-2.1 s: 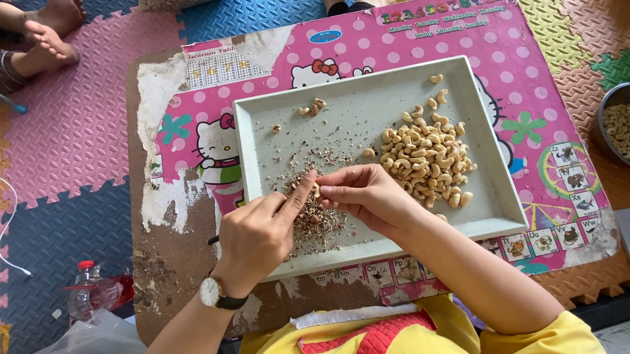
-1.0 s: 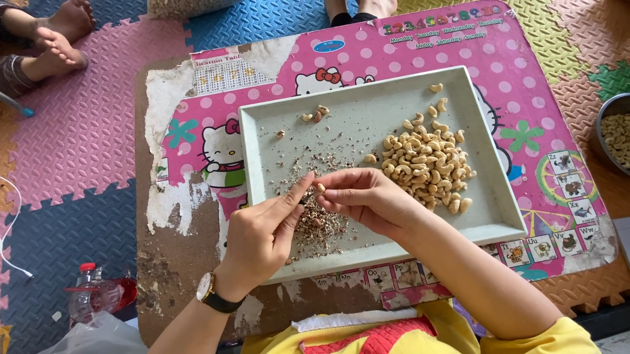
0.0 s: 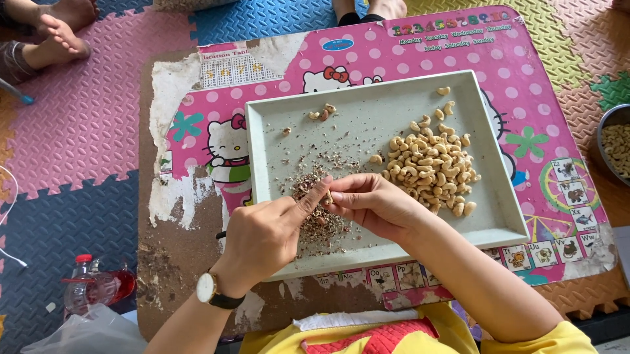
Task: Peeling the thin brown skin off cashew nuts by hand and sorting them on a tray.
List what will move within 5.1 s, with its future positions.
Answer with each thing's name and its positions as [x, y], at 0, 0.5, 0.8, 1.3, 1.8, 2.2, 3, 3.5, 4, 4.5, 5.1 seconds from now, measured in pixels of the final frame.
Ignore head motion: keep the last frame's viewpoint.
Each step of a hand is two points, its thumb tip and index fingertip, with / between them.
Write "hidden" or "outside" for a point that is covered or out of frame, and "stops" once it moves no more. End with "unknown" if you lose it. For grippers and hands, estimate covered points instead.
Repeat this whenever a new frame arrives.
left hand: [305, 207]/[318, 197] [306, 210]/[323, 190] [303, 205]/[319, 189] [306, 207]/[322, 189] [302, 204]/[310, 196] [305, 206]/[314, 203] [303, 208]/[323, 179] [307, 211]/[328, 184] [301, 203]/[325, 179] [306, 209]/[327, 183] [304, 211]/[325, 188]

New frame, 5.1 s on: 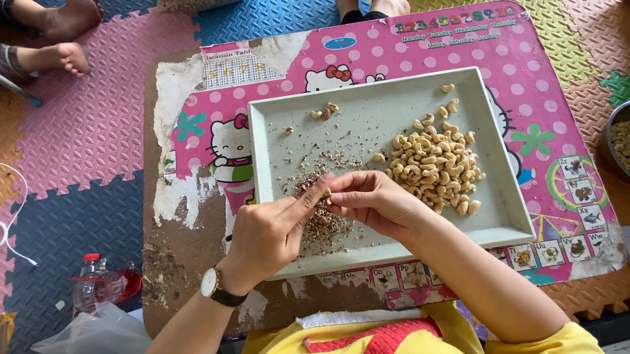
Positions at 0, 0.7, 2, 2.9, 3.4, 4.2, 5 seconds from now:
small black peeling knife: [293, 210] [292, 211] [291, 208] [288, 212] [296, 204] [273, 209] [274, 221]
cashew nut: [327, 195] [327, 199] [326, 193] [384, 157] hidden hidden hidden
cashew nut: [288, 131] [288, 131] [288, 131] [288, 131] [288, 131] [290, 141] [320, 193]
left hand: [306, 209]/[326, 186] [307, 207]/[323, 191] [306, 204]/[329, 176] [312, 210]/[307, 198] [306, 212]/[303, 204] [286, 209]/[294, 183] [294, 219]/[307, 186]
right hand: [335, 199]/[330, 189] [335, 199]/[328, 190] [332, 203]/[325, 187] [390, 168]/[383, 149] [422, 152]/[422, 132] [288, 142]/[283, 135] [328, 194]/[317, 185]

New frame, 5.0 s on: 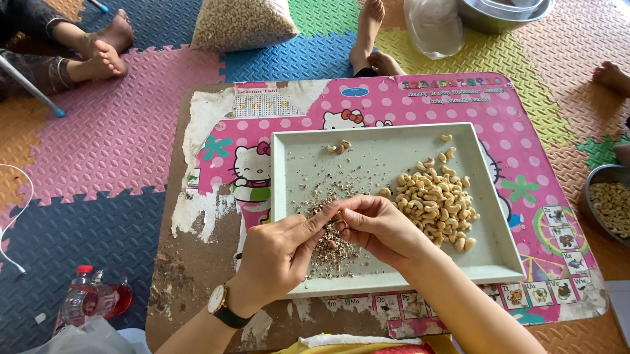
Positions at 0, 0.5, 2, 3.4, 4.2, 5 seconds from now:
left hand: [318, 233]/[335, 203] [306, 235]/[337, 206] [305, 227]/[341, 204] [319, 229]/[333, 203] [311, 231]/[340, 210] [323, 229]/[336, 204]

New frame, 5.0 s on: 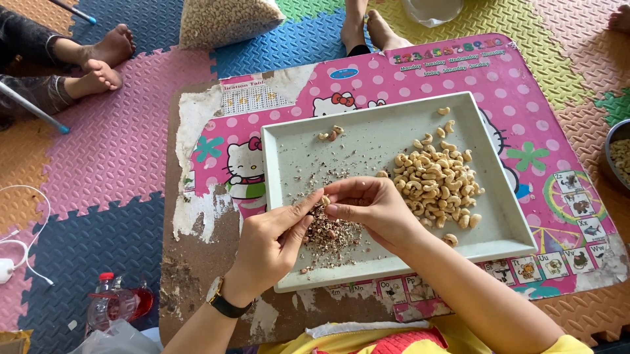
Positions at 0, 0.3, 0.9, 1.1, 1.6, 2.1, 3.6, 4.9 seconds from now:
small black peeling knife: [290, 226] [286, 225] [289, 233] [287, 234] [278, 228] [288, 221] [286, 227] [283, 236]
cashew nut: [325, 202] [338, 189] hidden hidden hidden hidden hidden hidden
cashew nut: [323, 136] [323, 136] [323, 136] [318, 138] [316, 154] [317, 200] [311, 203] [317, 204]
left hand: [309, 221]/[319, 194] [305, 220]/[313, 191] [308, 230]/[318, 203] [305, 229]/[317, 202] [295, 224]/[302, 194] [304, 225]/[309, 194] [306, 224]/[309, 193] [298, 227]/[306, 202]
right hand: [333, 212]/[326, 193] [343, 203]/[338, 184] [347, 145]/[341, 144] [315, 145]/[315, 137] [326, 163]/[314, 148] [326, 203]/[315, 191] [312, 215]/[314, 197] [323, 214]/[322, 196]

